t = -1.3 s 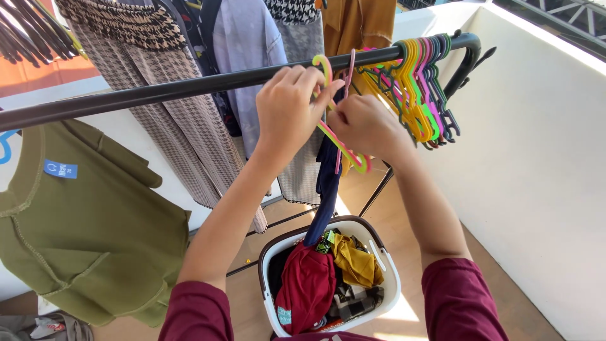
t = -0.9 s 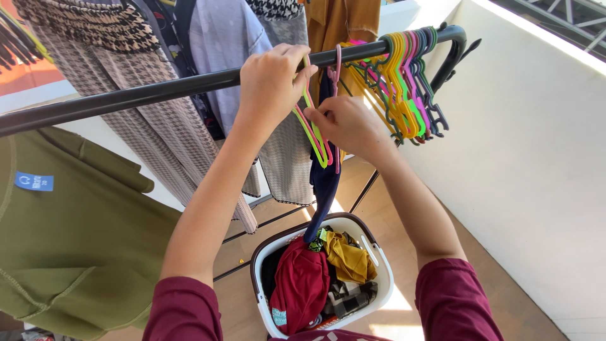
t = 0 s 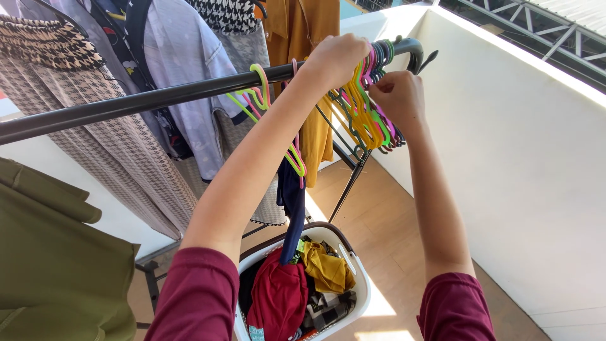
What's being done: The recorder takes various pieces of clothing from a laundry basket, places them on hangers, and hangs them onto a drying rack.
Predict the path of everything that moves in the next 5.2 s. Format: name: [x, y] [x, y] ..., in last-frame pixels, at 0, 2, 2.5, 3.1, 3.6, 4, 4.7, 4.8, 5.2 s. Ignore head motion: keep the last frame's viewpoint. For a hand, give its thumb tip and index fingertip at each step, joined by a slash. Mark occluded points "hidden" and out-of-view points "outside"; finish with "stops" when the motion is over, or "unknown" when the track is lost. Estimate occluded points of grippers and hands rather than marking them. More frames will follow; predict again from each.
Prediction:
hot pink hanger: [329, 97] [329, 97] [329, 97] [329, 97] [329, 97] [343, 101] [339, 105] [343, 107] [93, 197]
bunch of yellow and green hangers: [363, 109] [355, 106] [355, 106] [355, 106] [355, 106] [352, 108] [358, 103] [363, 102] [288, 148]
lime and light pink hanger pair: [275, 123] [275, 123] [275, 123] [275, 123] [275, 123] [276, 132] [246, 140] [232, 141] [156, 157]
magenta hanger: [377, 109] [235, 102] [231, 177] [252, 144] [256, 136] [269, 138] [243, 142] [228, 142] [158, 158]
dark green hanger: [343, 123] [345, 104] [498, 95] [420, 91] [403, 92] hidden hidden hidden hidden
left hand: [347, 60]/[358, 54] [263, 35]/[262, 47] [242, 103]/[247, 115] [249, 85]/[252, 96] [255, 70]/[245, 85] [265, 71]/[251, 74] [247, 81]/[243, 68] [231, 85]/[225, 68] [157, 98]/[149, 75]
right hand: [372, 89]/[375, 88] [358, 42]/[368, 50] [547, 44]/[536, 56] [421, 36]/[430, 48] [398, 53]/[395, 32] [349, 68]/[372, 69] [353, 54]/[358, 42] [360, 49]/[363, 41] [343, 53]/[341, 29]

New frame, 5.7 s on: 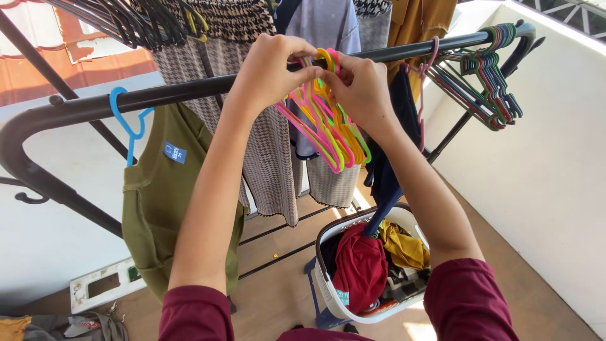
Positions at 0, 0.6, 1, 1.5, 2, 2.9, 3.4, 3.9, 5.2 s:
red T-shirt: [361, 268] [361, 268] [361, 268] [361, 268] [380, 279] [368, 260] [387, 254] [375, 227] [362, 237]
hot pink hanger: [347, 112] [353, 105] [371, 116] [395, 109] [465, 154] [405, 222] [465, 186] [416, 214] [395, 218]
bunch of yellow and green hangers: [339, 118] [329, 120] [330, 125] [347, 128] [392, 151] stops
lime and light pink hanger pair: [317, 128] [317, 132] [318, 138] [334, 144] [381, 157] stops
magenta hanger: [305, 131] [306, 134] [303, 141] [318, 148] [368, 160] stops
navy shorts on pink hanger: [396, 142] [399, 137] [433, 124] [464, 142] stops
left hand: [320, 71]/[314, 51] [336, 73]/[326, 55] [327, 80]/[313, 56] [351, 85]/[334, 54] [384, 265]/[375, 259] [350, 238]/[344, 228] [335, 260]/[354, 262] [372, 267]/[365, 255] [371, 252]/[369, 252]
right hand: [322, 73]/[324, 61] [419, 79]/[440, 29] [440, 69]/[452, 47] [340, 97]/[335, 103] [442, 171]/[436, 178] [383, 240]/[382, 245] [435, 219]/[437, 229] [397, 227]/[395, 221] [376, 235]/[374, 246]

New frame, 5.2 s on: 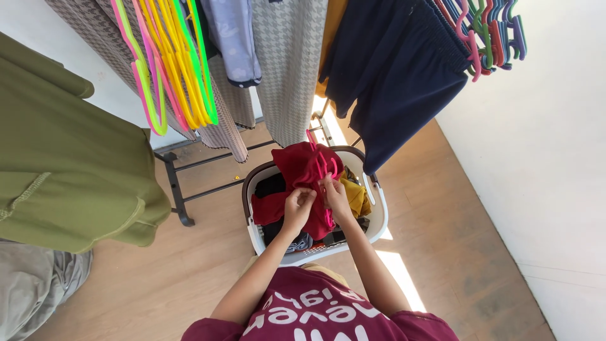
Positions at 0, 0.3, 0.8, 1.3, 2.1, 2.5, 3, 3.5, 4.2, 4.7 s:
red T-shirt: [307, 178] [306, 178] [306, 180] [306, 181] [302, 191] [310, 186] [312, 190] [303, 194] [307, 191] [308, 194]
hot pink hanger: [321, 163] [345, 157] [347, 185] [336, 217] stops
left hand: [316, 194]/[315, 194] [269, 181]/[273, 181] [278, 184]/[278, 178] [304, 210]/[302, 181] [267, 179]/[262, 171] [298, 202]/[295, 189] [245, 173]/[243, 170] [301, 201]/[302, 193] [301, 202]/[307, 195] [313, 193]/[310, 186]
right hand: [323, 177]/[319, 188] [341, 174]/[340, 176] [364, 187]/[351, 195] [318, 189]/[332, 174] [344, 186]/[343, 178] [308, 197]/[310, 195] [381, 175]/[373, 176] [313, 198]/[318, 191] [322, 188]/[325, 185] [325, 189]/[323, 182]

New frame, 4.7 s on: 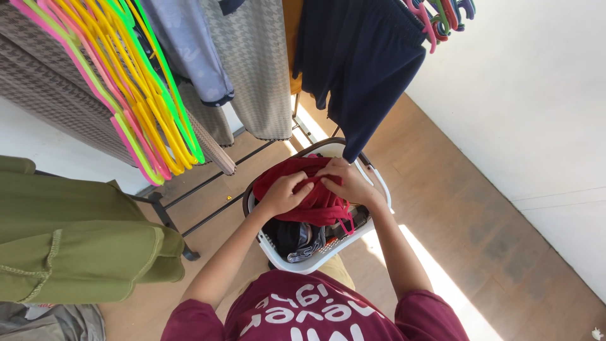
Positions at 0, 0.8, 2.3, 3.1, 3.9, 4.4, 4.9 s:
red T-shirt: [308, 192] [305, 194] [323, 182] [316, 184] [312, 190] [324, 189] [330, 178]
left hand: [312, 190]/[308, 183] [287, 171]/[290, 176] [280, 194]/[284, 149] [300, 179]/[302, 168] [291, 146]/[283, 160] [295, 149]/[298, 161] [328, 150]/[342, 135]
right hand: [323, 183]/[320, 177] [319, 199]/[317, 200] [358, 155]/[355, 164] [305, 186]/[303, 184] [328, 175]/[327, 177] [366, 131]/[363, 139] [361, 115]/[353, 109]

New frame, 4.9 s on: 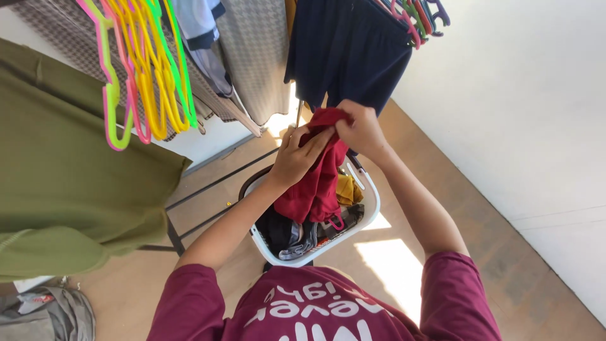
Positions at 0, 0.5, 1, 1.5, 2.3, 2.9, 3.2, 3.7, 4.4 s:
red T-shirt: [315, 175] [284, 180] [269, 167] [286, 183] [298, 176] [291, 180] [296, 170] [316, 166] [323, 166]
hot pink hanger: [336, 222] [336, 222] [329, 186] [355, 99] [357, 91] [326, 103] [318, 125] [335, 92] [340, 92]
left hand: [315, 151]/[327, 138] [249, 170]/[255, 137] [236, 139]/[256, 121] [295, 137]/[314, 126] [279, 139]/[295, 117] [288, 139]/[303, 113] [268, 134]/[282, 114] [299, 136]/[292, 110] [284, 116]/[282, 108]
right hand: [343, 120]/[336, 115] [334, 177]/[334, 175] [322, 182]/[322, 177] [322, 149]/[340, 144] [372, 104]/[364, 114] [334, 133]/[329, 131] [336, 148]/[337, 147] [347, 134]/[350, 133] [358, 119]/[358, 121]

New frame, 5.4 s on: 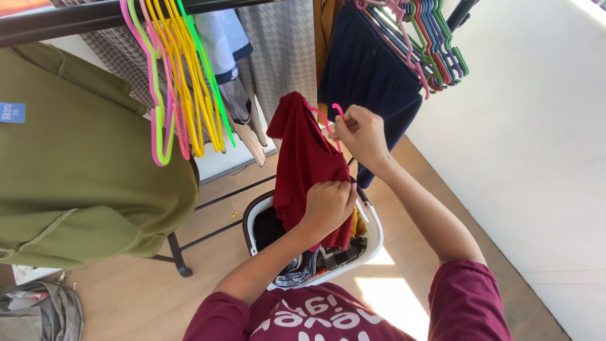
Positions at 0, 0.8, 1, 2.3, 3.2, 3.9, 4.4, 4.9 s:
red T-shirt: [308, 166] [334, 187] [334, 183] [354, 146] [145, 183] [99, 149] [91, 167] [91, 167]
hot pink hanger: [329, 131] [355, 138] [358, 133] [398, 98] [115, 73] [23, 67] [3, 54] [3, 54]
bunch of yellow and green hangers: [197, 78] [197, 78] [197, 78] [197, 78] [197, 78] [197, 78] [197, 78] [218, 38]
lime and light pink hanger pair: [166, 83] [166, 83] [166, 83] [166, 83] [166, 83] [166, 83] [166, 83] [218, 49]
magenta hanger: [154, 85] [154, 85] [154, 85] [154, 85] [154, 85] [154, 85] [154, 85] [206, 54]
olive shirt on blue hanger: [85, 161] [85, 161] [85, 161] [85, 161] [59, 178] [105, 162] [76, 164] [69, 147]
left hand: [358, 189]/[343, 200] [318, 125]/[318, 114] [311, 115]/[310, 113] [238, 99]/[230, 85] outside outside [62, 11]/outside outside
right hand: [339, 118]/[345, 128] [367, 118]/[369, 125] [371, 111]/[374, 116] [423, 68]/[422, 74] outside/[144, 29] outside/[15, 7] outside [266, 9]/outside

